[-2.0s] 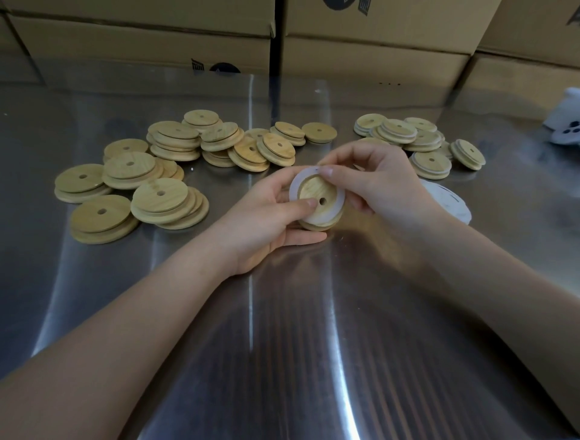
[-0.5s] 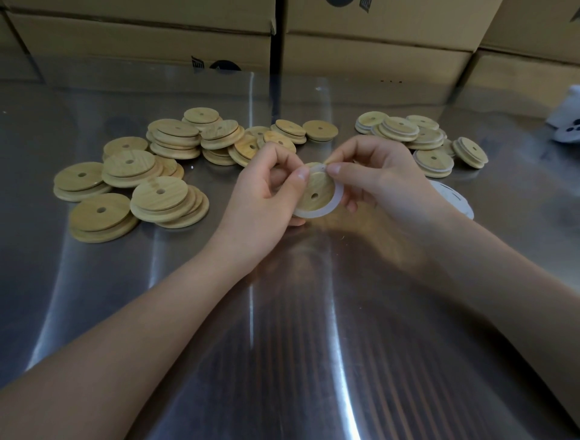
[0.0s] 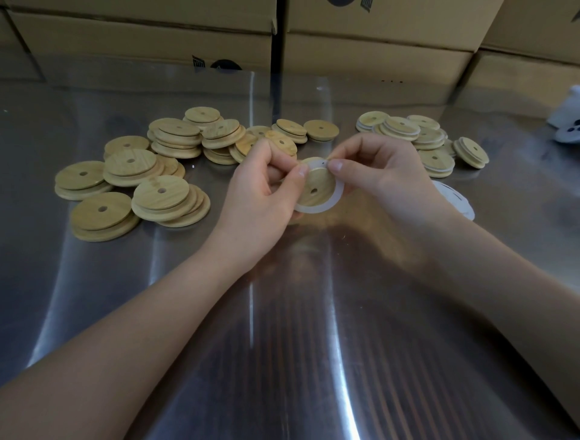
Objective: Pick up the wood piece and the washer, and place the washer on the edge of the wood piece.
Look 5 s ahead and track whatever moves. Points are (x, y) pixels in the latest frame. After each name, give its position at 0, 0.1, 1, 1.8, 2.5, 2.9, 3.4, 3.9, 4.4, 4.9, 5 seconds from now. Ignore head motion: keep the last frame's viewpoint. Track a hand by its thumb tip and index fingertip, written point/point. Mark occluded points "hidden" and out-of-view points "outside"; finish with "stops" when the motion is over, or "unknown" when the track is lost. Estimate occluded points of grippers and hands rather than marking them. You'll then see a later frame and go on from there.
round wooden lid with hole: (313, 186) (312, 186) (315, 189) (309, 185) (302, 183) (301, 182) (293, 178) (295, 188) (294, 190) (295, 200) (294, 199)
white silicone ring washer: (317, 186) (317, 186) (318, 188) (315, 187) (304, 182) (301, 179) (294, 175) (297, 187) (296, 188) (297, 199) (296, 199)
left hand: (305, 167)/(297, 174) (303, 166)/(297, 173) (304, 171)/(315, 162) (314, 188)/(323, 167) (306, 176)/(318, 150) (298, 173)/(309, 149) (293, 168)/(303, 143) (314, 180)/(316, 153) (303, 179)/(312, 155) (313, 189)/(317, 171) (313, 188)/(317, 170)
right hand: (328, 166)/(329, 167) (327, 167)/(329, 166) (332, 165)/(330, 161) (332, 167)/(332, 168) (325, 169)/(322, 158) (325, 169)/(325, 163) (319, 176)/(313, 157) (320, 180)/(315, 166) (322, 182)/(331, 163) (317, 188)/(323, 165) (316, 188)/(322, 166)

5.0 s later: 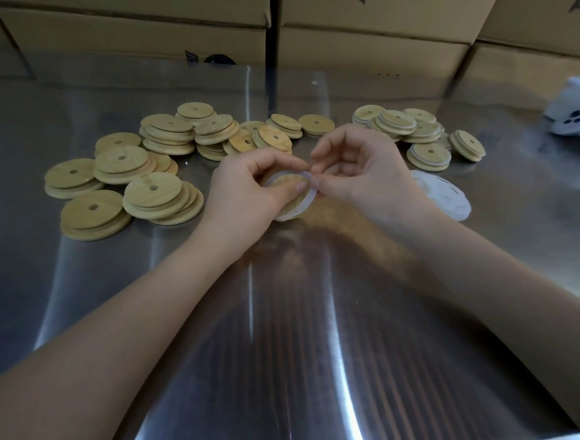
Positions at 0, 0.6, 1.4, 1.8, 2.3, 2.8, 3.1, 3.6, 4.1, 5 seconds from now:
round wooden lid with hole: (288, 194) (286, 190) (287, 188) (288, 192) (288, 194) (283, 189) (282, 189) (285, 187) (286, 190) (282, 183)
white silicone ring washer: (290, 194) (289, 188) (289, 187) (290, 191) (290, 193) (284, 189) (283, 189) (286, 185) (287, 188) (284, 182)
left hand: (307, 183)/(311, 164) (299, 172)/(306, 148) (291, 170)/(305, 151) (308, 182)/(309, 163) (302, 177)/(312, 157) (293, 174)/(301, 156) (296, 173)/(295, 156) (295, 169)/(296, 151) (299, 174)/(307, 157) (295, 172)/(295, 149)
right hand: (310, 183)/(316, 160) (314, 183)/(337, 155) (315, 181)/(330, 161) (315, 175)/(331, 153) (318, 180)/(338, 153) (313, 179)/(334, 160) (305, 178)/(323, 160) (320, 174)/(343, 145) (313, 175)/(335, 152) (311, 183)/(332, 151)

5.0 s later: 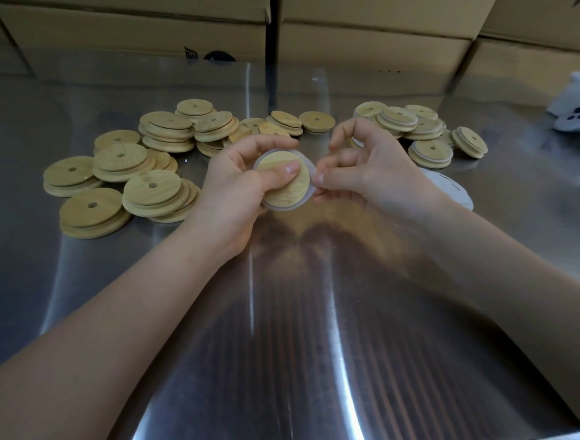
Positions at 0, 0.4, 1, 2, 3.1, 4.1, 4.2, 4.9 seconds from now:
round wooden lid with hole: (283, 181) (282, 178) (280, 179) (292, 179) (300, 170) (386, 126) (386, 126) (381, 124)
white silicone ring washer: (285, 180) (284, 178) (281, 179) (292, 182) (300, 173) (386, 129) (386, 129) (382, 127)
left hand: (296, 169)/(295, 146) (296, 168)/(296, 143) (294, 169)/(293, 146) (280, 156)/(289, 138) (277, 165)/(281, 153) (283, 174)/(299, 167) (283, 174)/(300, 167) (289, 179)/(309, 180)
right hand: (313, 180)/(334, 148) (313, 177)/(333, 147) (309, 176)/(332, 153) (308, 173)/(308, 159) (316, 164)/(318, 149) (395, 140)/(398, 125) (396, 139)/(398, 125) (387, 144)/(392, 112)

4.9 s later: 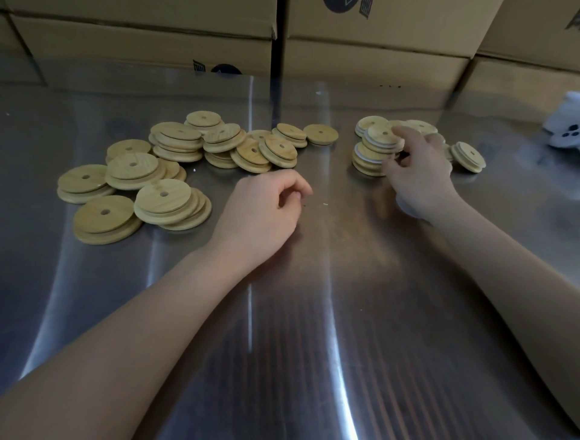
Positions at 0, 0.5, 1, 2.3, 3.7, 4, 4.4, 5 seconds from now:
round wooden lid with hole: (251, 157) (251, 157) (251, 157) (270, 166) (286, 182) (286, 185) stops
round wooden lid with hole: (224, 138) (224, 138) (226, 136) (217, 170) stops
round wooden lid with hole: (278, 151) (278, 151) (278, 151) (289, 162) (284, 158) stops
pile of white ring washers: (410, 205) (410, 205) (410, 205) (410, 205) (426, 210) (425, 212) stops
left hand: (294, 190)/(314, 191) (258, 192)/(258, 162) (261, 190)/(248, 172) (255, 177)/(273, 148) (259, 200)/(280, 166) (259, 198)/(281, 168) (262, 196)/(282, 167) (270, 194)/(280, 168)
right hand: (389, 158)/(393, 127) (371, 167)/(353, 155) (342, 180)/(326, 176) (340, 181)/(325, 176) (401, 171)/(409, 184) (406, 162)/(412, 185) (423, 166)/(410, 173) (391, 192)/(396, 196)

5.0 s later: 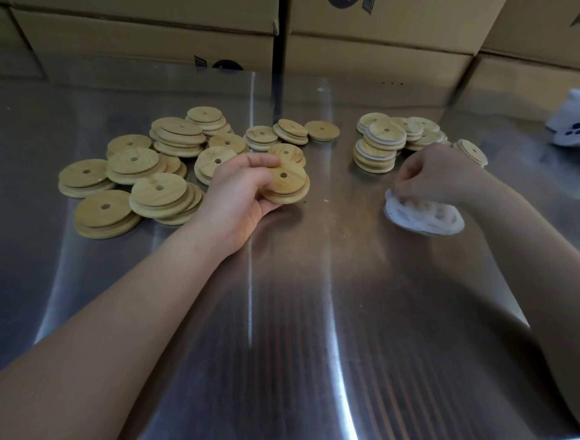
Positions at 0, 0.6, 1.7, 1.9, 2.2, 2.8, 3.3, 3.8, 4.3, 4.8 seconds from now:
round wooden lid with hole: (284, 181) (290, 183) (318, 192) (319, 191) (321, 190) (320, 186) (314, 184) stops
white silicone ring washer: (411, 209) (402, 210) (317, 190) (319, 191) (320, 188) stops
left hand: (271, 190)/(281, 164) (287, 188)/(284, 156) (325, 195)/(328, 156) (316, 187)/(326, 154) (315, 186)/(329, 156) (315, 180)/(324, 152) (315, 183)/(317, 146) (312, 177)/(322, 149) (314, 180)/(322, 152) (312, 175)/(307, 170)
right hand: (392, 189)/(397, 193) (392, 188)/(391, 192) (328, 171)/(322, 162) (326, 169)/(319, 156) (330, 164)/(321, 156) (336, 161)/(328, 157) (335, 158)/(333, 152) (337, 161)/(334, 155) stops

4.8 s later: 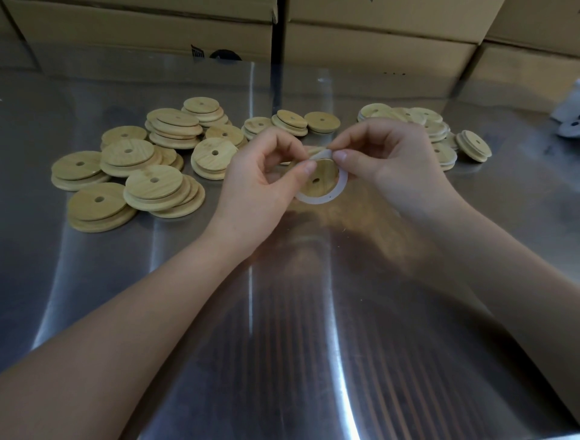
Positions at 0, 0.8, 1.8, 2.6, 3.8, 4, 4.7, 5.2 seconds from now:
round wooden lid with hole: (314, 175) (316, 176) (303, 168) (300, 175) (300, 189) stops
white silicone ring washer: (319, 177) (320, 177) (304, 163) (301, 172) (301, 188) stops
left hand: (311, 166)/(306, 161) (305, 165)/(322, 141) (296, 163)/(305, 129) (300, 170)/(303, 136) (306, 176)/(312, 155) (302, 175)/(312, 153) (302, 176)/(316, 159) (308, 176)/(317, 159)
right hand: (334, 152)/(331, 147) (335, 155)/(325, 141) (329, 156)/(318, 139) (322, 164)/(329, 157) (326, 172)/(337, 142) (324, 175)/(337, 144) (320, 172)/(329, 142) (320, 178)/(325, 144)

